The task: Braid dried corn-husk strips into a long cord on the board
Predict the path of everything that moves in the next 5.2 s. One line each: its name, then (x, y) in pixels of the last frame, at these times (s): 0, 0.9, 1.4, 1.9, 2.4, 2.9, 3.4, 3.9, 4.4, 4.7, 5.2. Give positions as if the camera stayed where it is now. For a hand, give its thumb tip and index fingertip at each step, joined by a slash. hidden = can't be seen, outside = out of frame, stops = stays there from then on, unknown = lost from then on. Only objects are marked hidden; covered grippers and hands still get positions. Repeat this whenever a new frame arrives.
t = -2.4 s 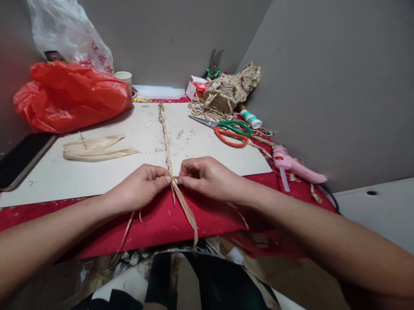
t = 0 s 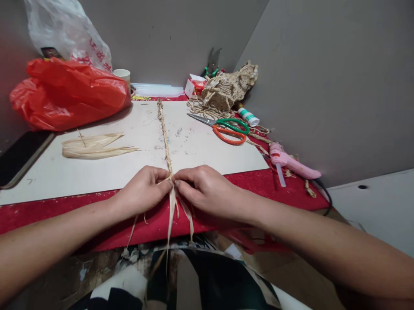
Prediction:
left hand: (177, 183)/(175, 195) (178, 179)/(179, 193) (174, 180)/(176, 184) (170, 181)/(169, 188) (154, 192)/(155, 192) (170, 196)/(166, 196) (179, 178)/(179, 188) (181, 174)/(181, 187) (181, 176)/(175, 187) (183, 179)/(182, 191) (185, 178)/(180, 192)
right hand: (179, 184)/(176, 195) (172, 178)/(170, 182) (167, 176)/(177, 192) (171, 177)/(174, 188) (167, 180)/(183, 187) (170, 181)/(170, 189) (178, 180)/(182, 187) (181, 179)/(186, 191) (184, 179)/(194, 188) (182, 179)/(186, 194) (180, 203)/(180, 200)

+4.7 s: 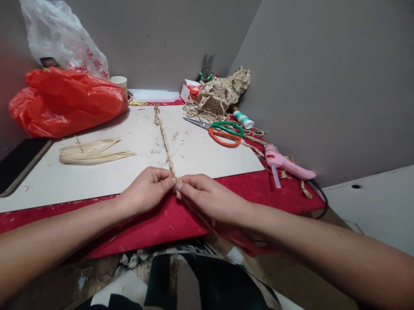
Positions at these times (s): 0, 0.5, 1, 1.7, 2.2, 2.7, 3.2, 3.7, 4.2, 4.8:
left hand: (178, 183)/(178, 195) (180, 182)/(175, 196) (183, 180)/(169, 192) (170, 190)/(162, 204) (160, 213)/(163, 203) (169, 184)/(169, 197) (174, 184)/(170, 198) (178, 187)/(175, 201) (182, 185)/(173, 197) (170, 188)/(169, 199)
right hand: (177, 183)/(181, 198) (176, 207)/(176, 204) (173, 180)/(176, 192) (168, 184)/(176, 199) (164, 186)/(173, 199) (166, 186)/(168, 197) (175, 188)/(177, 200) (177, 193)/(181, 208) (182, 186)/(186, 197) (168, 184)/(180, 199)

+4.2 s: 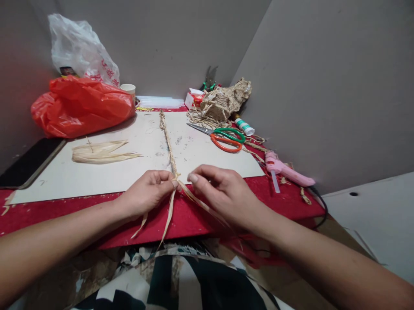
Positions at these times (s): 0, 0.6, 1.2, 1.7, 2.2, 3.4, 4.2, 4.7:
braided corn-husk cord: (171, 155) (169, 156) (166, 156) (166, 155) (168, 156) (168, 147) (152, 125) (154, 128)
left hand: (185, 183)/(176, 194) (173, 186)/(172, 198) (162, 218)/(164, 214) (175, 181)/(171, 197) (177, 185)/(173, 200) (176, 174)/(167, 183) (158, 146)/(157, 159) (160, 150)/(159, 162)
right hand: (185, 184)/(189, 195) (171, 183)/(183, 197) (169, 188)/(171, 197) (172, 188)/(174, 197) (178, 191)/(180, 200) (163, 119)/(168, 127) (157, 95)/(160, 95) (165, 90)/(167, 93)

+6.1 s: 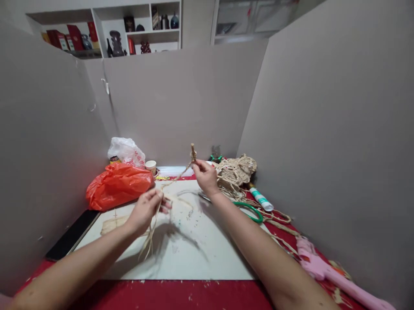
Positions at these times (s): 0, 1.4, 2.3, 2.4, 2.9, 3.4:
braided corn-husk cord: (177, 177) (171, 187) (161, 181) (161, 183) (164, 179) (170, 184)
left hand: (165, 193)/(164, 200) (158, 169)/(158, 169) (166, 177)/(163, 179) (167, 176)/(163, 179) (166, 171)/(162, 176) (175, 176)/(170, 182)
right hand: (194, 167)/(190, 165) (184, 173)/(184, 173) (167, 188)/(167, 190) (168, 188)/(168, 190) (172, 184)/(173, 188) (176, 178)/(183, 189)

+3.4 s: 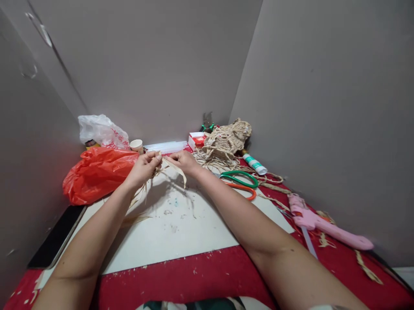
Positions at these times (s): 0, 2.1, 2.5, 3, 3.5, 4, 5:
braided corn-husk cord: (160, 165) (165, 131) (170, 146) (154, 160) (169, 164) (169, 159) (168, 164)
left hand: (164, 156)/(159, 163) (101, 143)/(98, 150) (108, 142)/(106, 148) (150, 157)/(151, 161) (167, 166)/(166, 171) (166, 164)/(167, 169) (166, 173)/(170, 173)
right hand: (165, 158)/(175, 168) (246, 108)/(238, 123) (250, 119)/(252, 123) (159, 164)/(155, 157) (174, 151)/(177, 150) (175, 152)/(176, 153) (166, 160)/(165, 161)

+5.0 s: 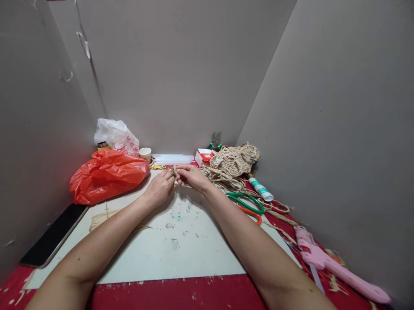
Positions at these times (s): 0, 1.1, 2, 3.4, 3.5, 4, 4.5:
braided corn-husk cord: (176, 175) (176, 182) (183, 184) stops
left hand: (173, 183)/(176, 184) (174, 190)/(178, 190) (179, 192)/(187, 189) (180, 179)/(184, 181) (180, 179)/(183, 183) (181, 183)/(183, 188) (179, 180)/(182, 182)
right hand: (176, 170)/(174, 172) (177, 181)/(178, 185) (188, 184)/(186, 184) (182, 171)/(187, 174) (181, 172)/(186, 175) (184, 170)/(188, 174) (179, 170)/(184, 174)

